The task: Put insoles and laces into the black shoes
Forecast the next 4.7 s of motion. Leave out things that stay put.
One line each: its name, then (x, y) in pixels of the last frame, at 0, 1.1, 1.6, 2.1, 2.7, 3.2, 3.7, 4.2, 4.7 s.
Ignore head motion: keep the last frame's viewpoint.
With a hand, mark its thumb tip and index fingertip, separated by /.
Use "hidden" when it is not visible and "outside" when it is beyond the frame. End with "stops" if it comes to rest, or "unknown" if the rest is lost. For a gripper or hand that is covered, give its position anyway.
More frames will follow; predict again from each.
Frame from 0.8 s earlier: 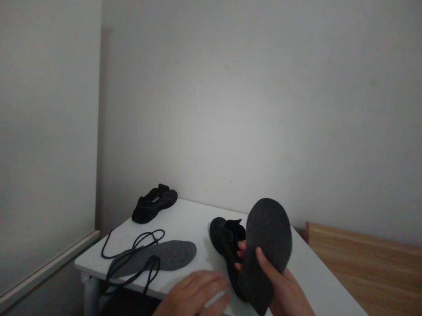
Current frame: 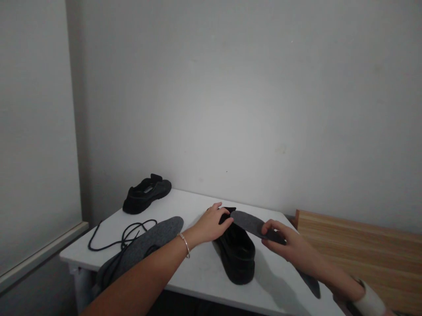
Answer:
black leather shoe: (235, 248) hidden (232, 243) (232, 242) (234, 245) (233, 250) (237, 250) (226, 240) (226, 240)
gray felt insole: (276, 239) (268, 222) hidden hidden hidden hidden hidden hidden hidden
black shoelace: (149, 255) (149, 255) (149, 255) (149, 255) (149, 255) (149, 255) (149, 255) (149, 255) (153, 246)
right hand: (263, 243)/(263, 238) (255, 224)/(258, 222) (222, 229)/(226, 228) (222, 231)/(226, 229) (235, 243)/(228, 235) unknown

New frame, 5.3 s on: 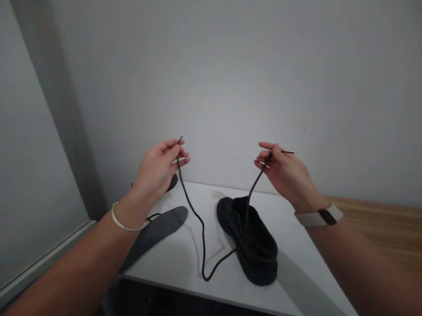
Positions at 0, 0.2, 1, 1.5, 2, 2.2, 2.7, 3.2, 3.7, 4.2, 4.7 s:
black leather shoe: (248, 240) (248, 240) (248, 240) (248, 240) (248, 240) (248, 240) (248, 240) (248, 240) (248, 240) (248, 240) (236, 227)
black shoelace: (214, 268) (213, 236) (212, 231) (231, 172) (223, 209) (228, 207) (231, 211) (235, 209) (235, 208) (238, 206) (240, 205)
left hand: (183, 148)/(183, 145) (168, 151)/(168, 149) (205, 158)/(202, 162) (154, 141)/(152, 141) (158, 178)/(153, 180) (194, 197)/(194, 200) (215, 219)/(221, 223) (220, 214)/(225, 217) (222, 214)/(228, 211) (232, 212)/(235, 213) (230, 212)/(228, 209)
right hand: (266, 147)/(253, 151) (251, 182)/(245, 185) (256, 199)/(253, 205) (316, 154)/(318, 165) (286, 192)/(285, 201) (263, 198)/(262, 210) (250, 208)/(248, 218) (251, 209)/(250, 219) (252, 210)/(249, 219) (252, 211)/(249, 217) (245, 220)/(238, 216)

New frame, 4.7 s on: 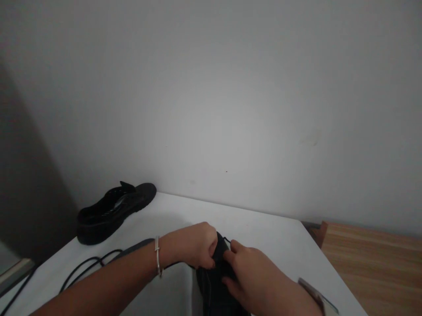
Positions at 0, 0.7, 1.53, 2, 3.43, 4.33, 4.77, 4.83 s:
black leather shoe: (216, 279) (215, 294) (215, 294) (217, 290) (222, 269) stops
black shoelace: (226, 241) (207, 265) (228, 244) (239, 220) (247, 192) (221, 250) (224, 253) (224, 253)
left hand: (208, 265)/(204, 264) (227, 234)/(228, 235) (209, 230)/(209, 228) (220, 234)/(225, 244) (271, 182)/(272, 189) (143, 214)/(148, 213) (196, 253)/(199, 259) (197, 254)/(201, 259)
right hand: (228, 276)/(220, 265) (224, 240)/(225, 240) (249, 216)/(236, 214) (305, 146)/(299, 132) (298, 122)/(296, 103) (329, 250)/(323, 240) (243, 259)/(242, 269) (243, 259)/(241, 268)

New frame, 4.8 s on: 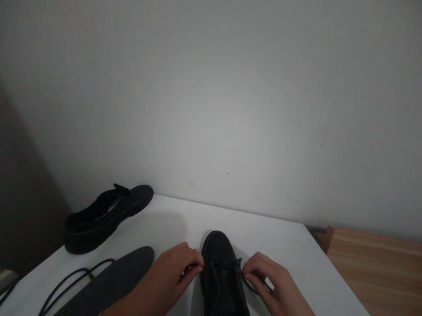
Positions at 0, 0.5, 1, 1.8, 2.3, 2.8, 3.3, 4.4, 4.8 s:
black leather shoe: (222, 276) (222, 276) (222, 276) (224, 274) (222, 285) stops
black shoelace: (226, 264) (225, 264) (226, 263) (233, 264) (241, 264) (255, 253) (244, 255) (263, 232) (241, 264)
left hand: (196, 265)/(201, 271) (197, 267)/(204, 276) (201, 271)/(206, 276) (210, 285)/(216, 285) (233, 239)/(239, 246) (252, 205)/(264, 214) (264, 213)/(270, 220) (256, 223)/(265, 226) (214, 223)/(232, 222)
right hand: (246, 271)/(244, 281) (247, 273)/(239, 279) (249, 279)/(233, 276) (241, 280)/(224, 275) (250, 243)/(242, 248) (279, 201)/(278, 205) (269, 203)/(258, 194) (257, 224)/(248, 211) (297, 217)/(290, 226)

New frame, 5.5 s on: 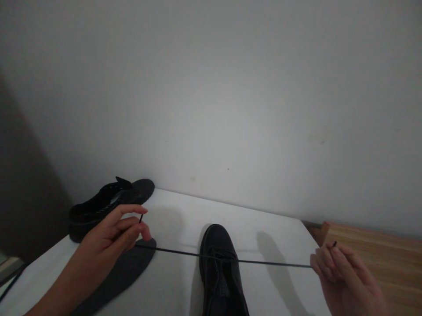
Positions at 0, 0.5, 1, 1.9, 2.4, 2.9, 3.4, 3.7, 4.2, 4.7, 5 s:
black leather shoe: (222, 272) (222, 272) (222, 272) (222, 267) (224, 275) (225, 303) stops
black shoelace: (222, 259) (225, 256) (224, 255) hidden hidden hidden (240, 263) (240, 256) (231, 279) (244, 268) (232, 276)
left hand: (144, 222)/(147, 216) (187, 255)/(198, 265) (201, 264)/(207, 271) (218, 279)/(218, 279) (212, 263)/(217, 269) (220, 257)/(229, 262) (219, 208)/(223, 214) (246, 224)/(247, 243) (234, 225)/(248, 236) (257, 296)/(249, 270) (247, 251)/(254, 268)
right hand: (332, 248)/(330, 251) (253, 272)/(249, 280) (247, 272)/(237, 273) (231, 273)/(219, 269) (242, 280)/(226, 272) (238, 266)/(227, 266) (267, 220)/(261, 223) (251, 222)/(247, 223) (240, 243)/(232, 240) (245, 274)/(246, 281) (266, 241)/(255, 245)

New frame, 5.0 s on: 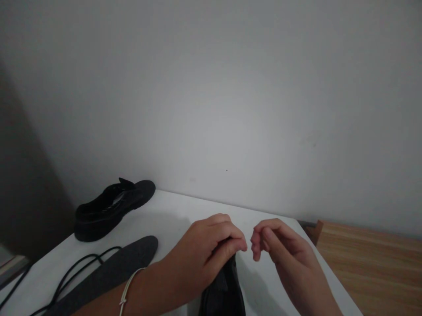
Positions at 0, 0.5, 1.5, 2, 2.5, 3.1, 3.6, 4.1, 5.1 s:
black leather shoe: (222, 285) (222, 285) (222, 285) (222, 285) (222, 285) (221, 266) (221, 265) (217, 270) (222, 274)
black shoelace: (229, 263) (226, 260) (222, 255) (221, 256) (220, 256) (223, 259) (223, 256) (226, 257) (235, 260)
left hand: (243, 242)/(249, 257) (251, 252)/(263, 232) (196, 258)/(217, 252) (198, 265)/(207, 273) (205, 271)/(211, 277) (209, 282)/(219, 275) (211, 276)/(217, 281) (218, 254)/(227, 271) (237, 262)/(235, 277)
right hand: (260, 234)/(251, 237) (244, 240)/(241, 237) (252, 269)/(237, 263) (242, 269)/(237, 273) (239, 276)/(229, 271) (240, 278)/(228, 270) (228, 277)/(220, 272) (230, 270)/(223, 276) (231, 240)/(227, 247)

